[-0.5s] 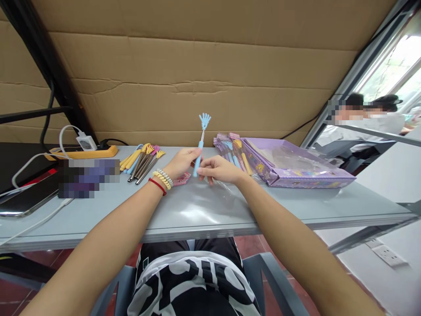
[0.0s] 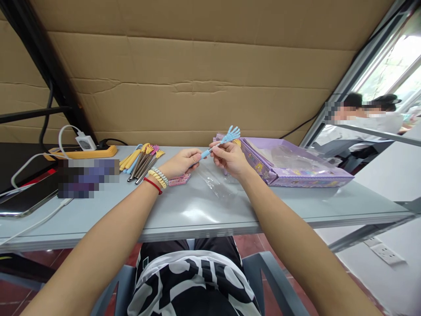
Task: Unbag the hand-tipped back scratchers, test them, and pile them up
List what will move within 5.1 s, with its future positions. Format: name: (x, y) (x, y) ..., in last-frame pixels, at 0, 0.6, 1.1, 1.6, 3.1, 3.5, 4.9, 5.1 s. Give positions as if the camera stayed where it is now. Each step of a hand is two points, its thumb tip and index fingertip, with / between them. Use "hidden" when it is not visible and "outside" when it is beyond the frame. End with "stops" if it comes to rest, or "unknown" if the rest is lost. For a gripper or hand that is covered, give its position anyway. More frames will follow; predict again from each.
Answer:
blue hand-tipped back scratcher: (216, 146) (223, 144) (237, 142) (244, 138) (251, 142) (261, 144) (261, 132) (260, 132)
light blue handle sleeve: (206, 154) (213, 150) (207, 155) (208, 157) (212, 170) hidden hidden hidden
left hand: (205, 156)/(204, 162) (216, 152)/(208, 161) (210, 155)/(197, 164) (211, 160)/(211, 163) (224, 172)/(215, 174) (221, 171)/(198, 171) (130, 149)/(123, 152) (149, 137)/(146, 142)
right hand: (212, 147)/(211, 148) (221, 135)/(219, 141) (263, 119)/(256, 134) (226, 130)/(227, 149) (216, 146)/(235, 156) (237, 136)/(246, 152) (242, 129)/(247, 148) (243, 124)/(244, 148)

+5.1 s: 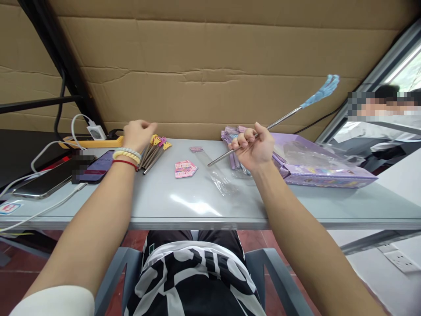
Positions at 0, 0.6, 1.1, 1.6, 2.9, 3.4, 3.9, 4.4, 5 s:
blue hand-tipped back scratcher: (275, 124) (236, 137) (220, 145) (211, 151) hidden hidden hidden hidden hidden
clear plastic bag: (214, 173) (214, 173) (214, 173) (214, 173) (214, 173) (212, 172) (203, 174) (189, 213) (190, 212)
small pink-purple label card: (196, 148) (196, 148) (196, 148) (196, 148) (196, 148) (196, 147) (188, 133) (211, 158) (211, 161)
left hand: (157, 128)/(154, 133) (206, 150)/(195, 159) (195, 151)/(183, 159) (201, 155)/(199, 157) (163, 147)/(154, 144) (192, 158)/(192, 158) (189, 140)/(180, 128) (211, 166)/(209, 151) (207, 167)/(215, 151)
right hand: (257, 116)/(255, 141) (280, 117)/(264, 128) (251, 125)/(252, 138) (219, 143)/(223, 151) (211, 157)/(214, 157) (208, 173)/(221, 173) (202, 163)/(217, 172) (217, 150)/(217, 139) (212, 156)/(216, 158)

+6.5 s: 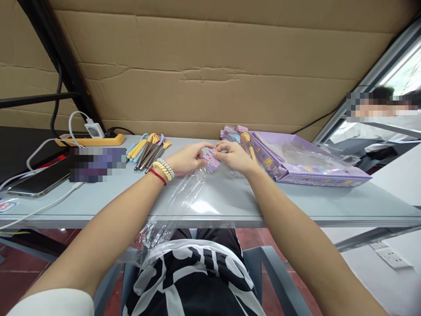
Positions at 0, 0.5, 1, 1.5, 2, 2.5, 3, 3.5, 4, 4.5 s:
clear plastic bag: (175, 204) (197, 180) (187, 187) (204, 211) (197, 128) (300, 145) (316, 157) stops
small pink-purple label card: (210, 159) (220, 145) (196, 170) stops
left hand: (205, 163)/(214, 149) (187, 135)/(185, 120) (194, 142)/(192, 134) (207, 154)/(206, 148) (163, 115)/(159, 118) (193, 135)/(189, 134) (200, 145)/(196, 142) (205, 151)/(202, 150) (198, 157)/(198, 157) (198, 160)/(198, 159)
right hand: (213, 155)/(216, 159) (220, 143)/(225, 146) (203, 156)/(203, 157) (208, 152)/(210, 146) (218, 156)/(219, 152) (281, 132)/(282, 130) (306, 130)/(304, 127) (296, 134)/(283, 133) (245, 147)/(247, 150) (243, 155)/(246, 152)

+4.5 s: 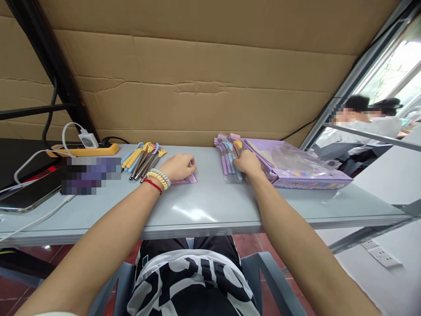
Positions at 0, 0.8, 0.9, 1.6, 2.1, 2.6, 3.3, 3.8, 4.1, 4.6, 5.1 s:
blue hand-tipped back scratcher: (234, 161) (203, 166) (202, 167) (181, 145) (182, 142) (192, 139) (238, 114) (200, 129) (185, 146) (208, 158) (211, 153)
clear plastic bag: (234, 163) (205, 170) (203, 170) (179, 145) (176, 140) (179, 138) (196, 163) (220, 179) stops
light blue handle sleeve: (238, 174) (209, 181) (208, 182) (199, 152) (199, 149) (209, 143) (242, 126) (211, 140) (190, 162) (190, 174) hidden
left hand: (194, 168)/(194, 167) (205, 151)/(200, 159) (205, 152)/(199, 161) (180, 135)/(180, 140) (185, 136)/(184, 141) (157, 127)/(160, 131) (181, 143)/(175, 144) (186, 133)/(190, 140) (193, 138)/(192, 148) (213, 159)/(205, 167) (210, 156)/(202, 166)
right hand: (236, 161)/(239, 158) (204, 164)/(207, 165) (202, 165)/(206, 166) (216, 160)/(213, 162) (212, 154)/(212, 157) (222, 145)/(221, 146) (245, 135)/(250, 137) (220, 147)/(220, 146) (202, 168)/(205, 168) (211, 151)/(211, 155) (210, 151)/(210, 153)

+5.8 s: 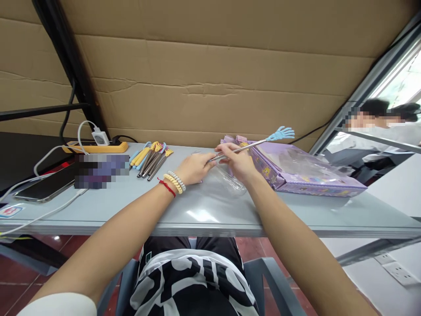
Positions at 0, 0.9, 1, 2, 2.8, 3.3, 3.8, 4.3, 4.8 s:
blue hand-tipped back scratcher: (247, 147) (273, 144) (272, 144) (279, 148) (283, 149) (284, 151) (283, 141) (282, 138) (269, 144)
left hand: (216, 163)/(217, 163) (230, 169)/(226, 174) (232, 176)/(225, 173) (231, 176)/(213, 176) (235, 175)/(210, 177) unknown
right hand: (221, 147)/(220, 150) (253, 137)/(248, 162) (243, 142)/(247, 162) (236, 147)/(248, 162) (251, 145)/(255, 161) (279, 138)/(270, 156) (263, 136)/(263, 153) (263, 134)/(260, 154) (238, 137)/(234, 154)

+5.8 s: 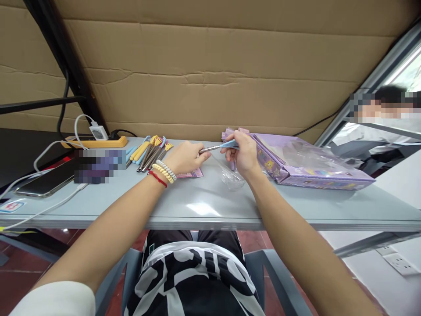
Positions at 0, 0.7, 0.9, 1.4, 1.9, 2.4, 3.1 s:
blue hand-tipped back scratcher: (215, 147) (159, 136) (155, 141) hidden hidden hidden hidden
left hand: (210, 154)/(200, 157) (163, 139)/(157, 140) (158, 144)/(149, 144) (165, 145)/(141, 142) (170, 151)/(144, 143) (171, 152)/(147, 147) (175, 148)/(152, 144)
right hand: (233, 128)/(227, 141) (228, 135)/(231, 136) (220, 140)/(223, 140) (217, 144)/(217, 145) (216, 145)/(218, 146) (220, 144)/(222, 145) (219, 145)/(222, 149)

